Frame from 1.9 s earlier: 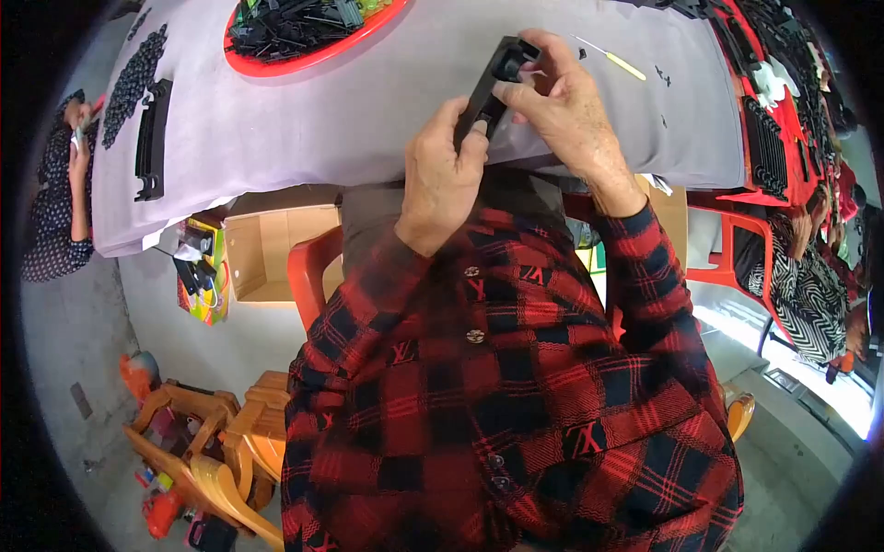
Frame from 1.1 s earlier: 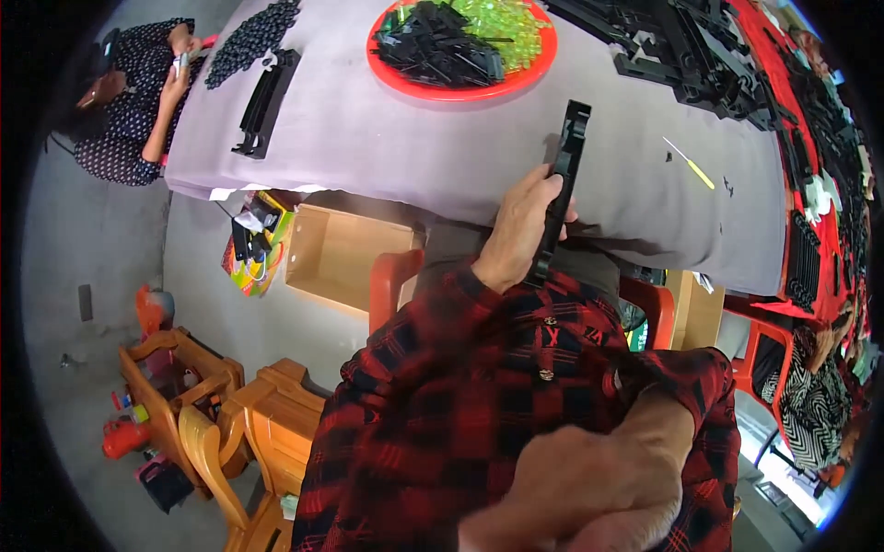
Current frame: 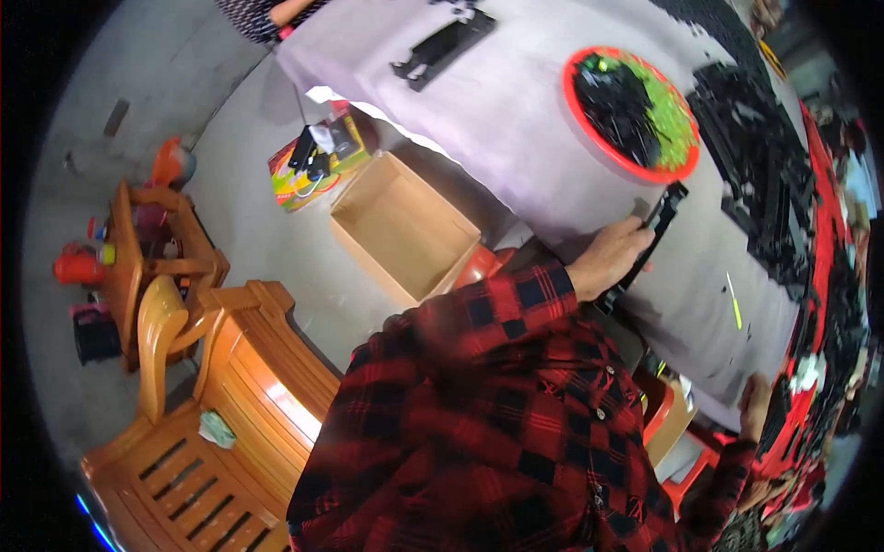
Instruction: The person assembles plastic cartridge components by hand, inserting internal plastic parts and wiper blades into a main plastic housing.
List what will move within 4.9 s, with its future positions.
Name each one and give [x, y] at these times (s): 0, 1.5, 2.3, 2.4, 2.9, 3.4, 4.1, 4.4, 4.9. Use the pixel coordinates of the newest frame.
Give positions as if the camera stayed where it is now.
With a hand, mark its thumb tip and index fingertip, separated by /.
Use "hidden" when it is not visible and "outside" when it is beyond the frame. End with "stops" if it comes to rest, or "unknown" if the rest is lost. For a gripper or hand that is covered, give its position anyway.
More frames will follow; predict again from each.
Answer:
black plastic cartridge housing with insert: [644, 246] [673, 230] [683, 274] [683, 277] [670, 293] [644, 281] [648, 268] [648, 266] [639, 263]
left hand: [649, 231]/[647, 246] [666, 197]/[682, 216] [676, 254]/[693, 257] [675, 256]/[692, 259] [668, 269]/[683, 284] [662, 253]/[663, 264] [650, 256]/[653, 233] [626, 264]/[636, 246] [624, 271]/[633, 256]
right hand: [757, 373]/[749, 387] [692, 317]/[690, 321] [682, 295]/[710, 278] [689, 295]/[718, 278] [680, 305]/[684, 285] [715, 274]/[729, 261] [669, 281]/[669, 282] [674, 279]/[680, 274] [645, 294]/[657, 278]

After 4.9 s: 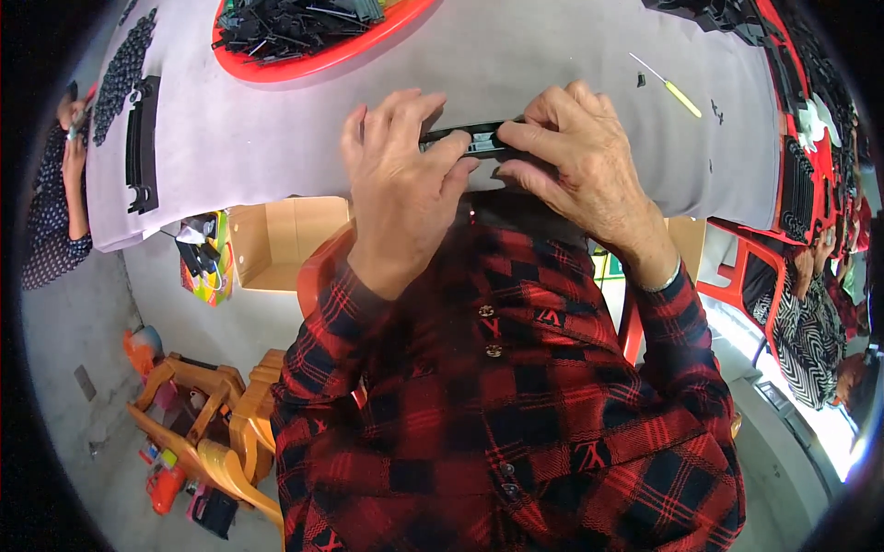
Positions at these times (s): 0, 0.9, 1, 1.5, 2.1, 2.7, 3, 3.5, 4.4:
black plastic cartridge housing with insert: [472, 141] [479, 141] [477, 142] [483, 146] [484, 150] [480, 150] [480, 149] [477, 151] [483, 156]
left hand: [463, 164]/[459, 139] [480, 160]/[494, 144] [482, 161]/[494, 145] [483, 162]/[496, 148] [488, 173]/[510, 151] [496, 171]/[515, 152] [492, 170]/[516, 151] [485, 168]/[517, 148] [495, 175]/[520, 155]
right hand: [512, 172]/[512, 143] [515, 163]/[514, 150] [515, 164]/[513, 150] [540, 164]/[529, 144] [543, 137]/[546, 130] [545, 133]/[542, 126] [542, 132]/[535, 125] [539, 131]/[527, 123] [530, 151]/[523, 140]

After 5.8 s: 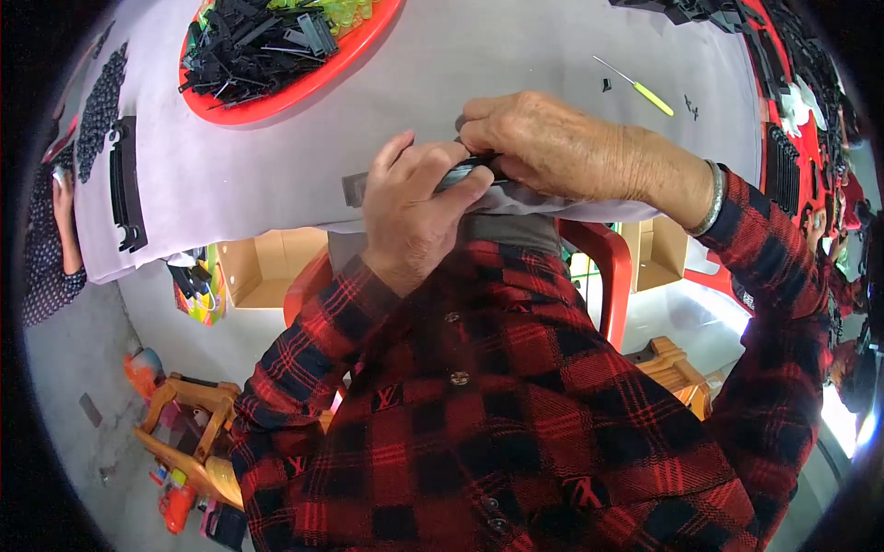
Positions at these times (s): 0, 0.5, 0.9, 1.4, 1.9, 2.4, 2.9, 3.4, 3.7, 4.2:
black plastic cartridge housing with insert: [452, 174] [450, 177] [456, 170] [461, 174] [463, 171] [456, 174] [460, 173] [460, 171] [458, 176] [464, 156]
left hand: [460, 190]/[487, 175] [463, 195]/[485, 177] [460, 188]/[487, 172] [463, 193]/[483, 177] [464, 187]/[485, 173] [461, 190]/[479, 176] [461, 189]/[482, 174] [465, 188]/[484, 174] [464, 191]/[483, 178] [466, 172]/[482, 159]

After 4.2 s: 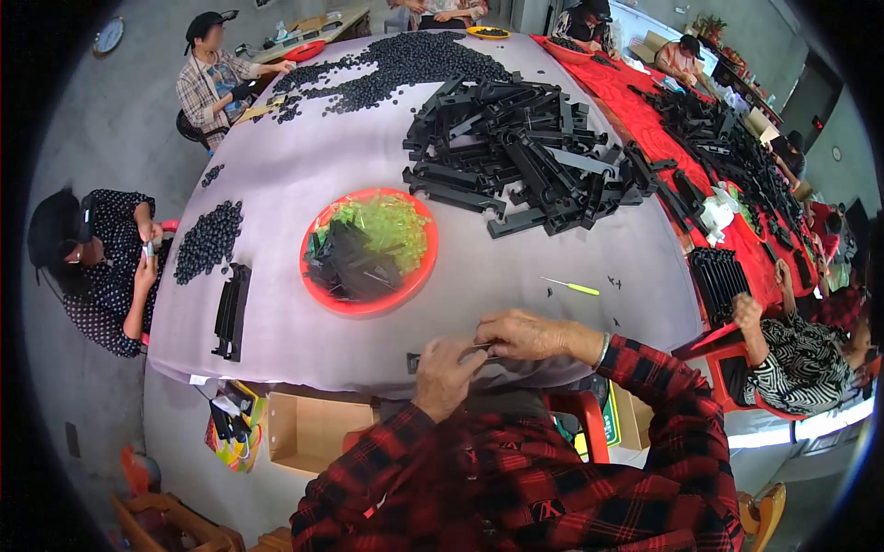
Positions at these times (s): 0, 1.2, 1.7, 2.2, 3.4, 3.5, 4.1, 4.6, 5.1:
black plastic cartridge housing with insert: [472, 353] [485, 358] [486, 345] [493, 345] [253, 306] [255, 295] [244, 314] stops
left hand: [474, 363]/[483, 353] [475, 365]/[472, 333] [472, 359]/[480, 331] [477, 359]/[484, 329] [261, 319]/[245, 307] [256, 312]/[243, 298] [321, 334]/[312, 321] [354, 339]/[351, 335] [355, 340]/[352, 335]
right hand: [495, 356]/[487, 347] [520, 356]/[511, 336] [511, 367]/[518, 327] [503, 371]/[509, 336] [504, 358]/[506, 354] [504, 360]/[504, 356] [490, 364]/[494, 359] stops

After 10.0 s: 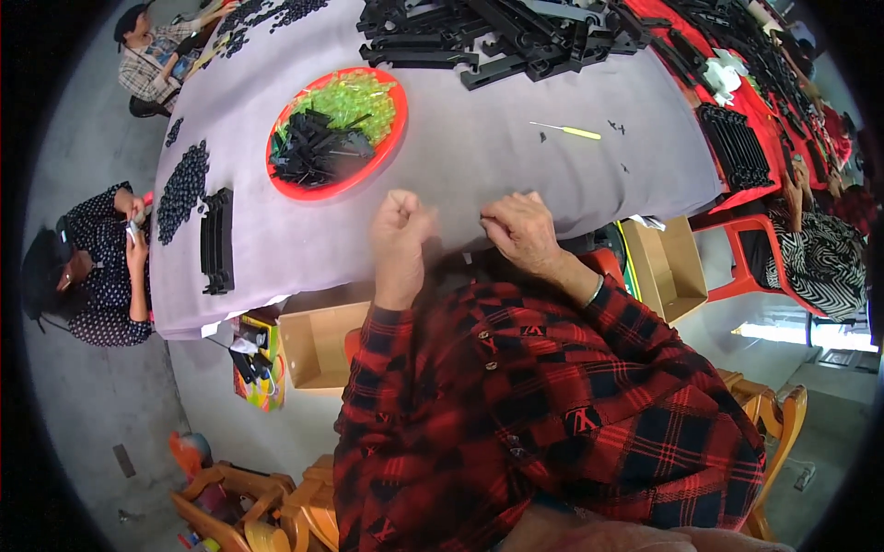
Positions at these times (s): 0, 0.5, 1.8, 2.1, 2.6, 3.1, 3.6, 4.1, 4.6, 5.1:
black plastic cartridge housing: [517, 28] [513, 22] [444, 181] [444, 191] [446, 197] [442, 198] [444, 198] [433, 201] [447, 200] [442, 210]
left hand: [429, 209]/[412, 211] [421, 217]/[408, 221] [402, 205]/[370, 175] [401, 209]/[384, 195] [411, 219]/[398, 204] [411, 219]/[400, 206] [412, 220]/[402, 206] [386, 225]/[378, 211] [385, 222]/[379, 208] [398, 237]/[398, 226]
right hand: [490, 219]/[490, 215] [529, 51]/[548, 40] [510, 178]/[510, 156] [508, 183]/[506, 160] [462, 123]/[458, 115] [383, 122]/[378, 111] [370, 127]/[367, 121] [382, 134]/[382, 133] [399, 211]/[398, 210] [418, 235]/[412, 222]

